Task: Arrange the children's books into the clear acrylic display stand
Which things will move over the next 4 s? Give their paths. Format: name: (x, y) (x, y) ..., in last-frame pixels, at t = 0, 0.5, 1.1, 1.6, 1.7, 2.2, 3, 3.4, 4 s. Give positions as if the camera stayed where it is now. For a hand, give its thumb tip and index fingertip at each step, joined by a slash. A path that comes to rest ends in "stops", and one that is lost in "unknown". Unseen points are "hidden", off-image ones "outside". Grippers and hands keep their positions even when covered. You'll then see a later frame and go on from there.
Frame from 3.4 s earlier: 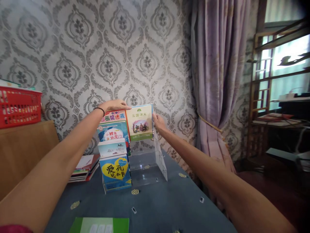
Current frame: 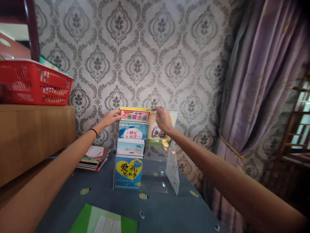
green hidden-pictures book: (105, 222) (105, 222) (105, 222) (105, 222) (105, 222) (105, 222) outside outside outside
left hand: (123, 117)/(122, 117) (122, 118)/(123, 117) (124, 115)/(124, 115) (123, 116)/(123, 116) (121, 117)/(120, 117) (109, 132)/(109, 133) (96, 218)/(103, 206) (94, 216)/(101, 209) (97, 221)/(98, 210)
right hand: (157, 112)/(150, 111) (154, 120)/(148, 118) (150, 120)/(145, 117) (150, 121)/(145, 117) (150, 121)/(145, 117) (153, 126)/(148, 122) (123, 228)/(118, 215) (121, 227)/(117, 216) outside/(120, 215)

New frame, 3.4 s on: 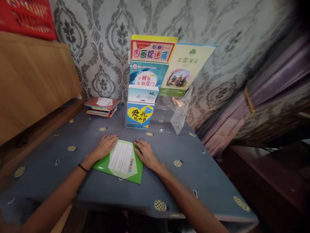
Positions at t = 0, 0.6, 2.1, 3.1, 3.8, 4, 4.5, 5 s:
green hidden-pictures book: (120, 160) (119, 161) (119, 162) (124, 151) (128, 148) (130, 152) (127, 155) (129, 154)
left hand: (115, 142)/(119, 139) (118, 145)/(117, 140) (127, 166)/(128, 149) (110, 163)/(118, 156) (116, 160)/(120, 156) (124, 169)/(128, 157) (128, 173)/(132, 162) (127, 172)/(132, 161)
right hand: (135, 148)/(132, 143) (132, 152)/(134, 143) (140, 147)/(139, 146) (145, 137)/(142, 141) (148, 136)/(143, 136) (149, 137)/(145, 132) (138, 147)/(136, 139) (121, 168)/(122, 149)

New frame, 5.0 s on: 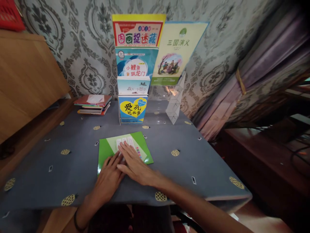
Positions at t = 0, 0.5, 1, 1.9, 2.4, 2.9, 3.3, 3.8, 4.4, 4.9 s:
left hand: (125, 168)/(129, 157) (127, 171)/(131, 160) (101, 157)/(106, 150) (101, 157)/(106, 149) (99, 154)/(105, 149) (97, 152)/(100, 143) (98, 154)/(101, 144) (107, 147)/(110, 145) (127, 141)/(131, 140) (129, 140)/(132, 138)
right hand: (118, 166)/(118, 146) (131, 166)/(132, 148) (102, 200)/(94, 178) (100, 192)/(93, 174) (101, 184)/(95, 167) (100, 165)/(96, 154) (103, 155)/(98, 143) (112, 153)/(109, 139) (138, 145)/(134, 136) (143, 136)/(138, 130)

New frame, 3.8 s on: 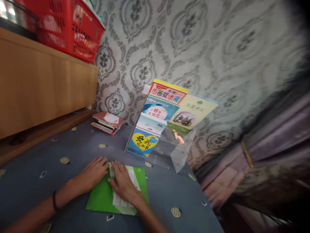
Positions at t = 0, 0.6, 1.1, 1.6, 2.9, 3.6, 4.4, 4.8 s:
green hidden-pictures book: (119, 188) (118, 190) (120, 186) (122, 187) (125, 186) (124, 186) (124, 178) (132, 169)
left hand: (106, 171)/(109, 169) (128, 173)/(131, 172) (130, 173)/(132, 171) (140, 183)/(144, 174) (143, 222)/(148, 214) (122, 210)/(129, 199) (111, 192)/(135, 189) (122, 170)/(133, 166)
right hand: (109, 181)/(111, 162) (137, 183)/(136, 170) (146, 174)/(141, 165) (148, 173)/(143, 163) (149, 172)/(141, 167) (148, 173)/(139, 169) (151, 174)/(139, 174) (145, 181)/(143, 167)

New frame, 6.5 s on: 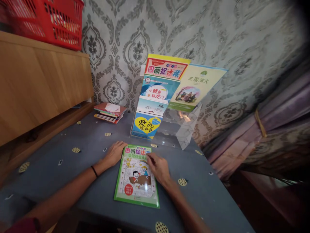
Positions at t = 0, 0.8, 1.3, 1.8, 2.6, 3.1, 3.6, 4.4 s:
left hand: (123, 148)/(128, 148) (122, 147)/(129, 148) (127, 148)/(130, 146) (131, 147)/(134, 147) (140, 150)/(146, 149) (150, 155)/(153, 153) (151, 161)/(153, 158) (152, 168)/(155, 166)
right hand: (146, 156)/(143, 156) (124, 156)/(126, 144) (128, 156)/(130, 145) (143, 158)/(143, 149) (155, 148)/(149, 146) (155, 147)/(150, 150) stops

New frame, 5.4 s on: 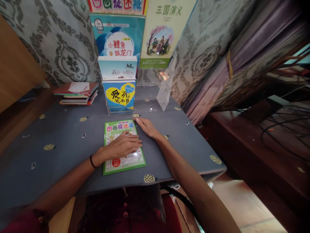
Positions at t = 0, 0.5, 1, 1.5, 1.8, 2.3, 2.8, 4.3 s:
green hidden-pictures book: (123, 146) (123, 145) (123, 144) (123, 144) (123, 144) (122, 144) (121, 144) (121, 133)
left hand: (138, 148)/(142, 147) (139, 156)/(144, 153) (141, 164)/(146, 162) (138, 168)/(147, 167) (138, 177)/(146, 167) (133, 181)/(140, 169) (108, 175)/(115, 167) (106, 134)/(103, 124)
right hand: (135, 118)/(132, 123) (135, 119)/(131, 122) (135, 119)/(131, 123) (135, 119)/(132, 123) (134, 120)/(132, 124) (132, 126)/(130, 124) (130, 164)/(127, 144) (137, 131)/(133, 127)

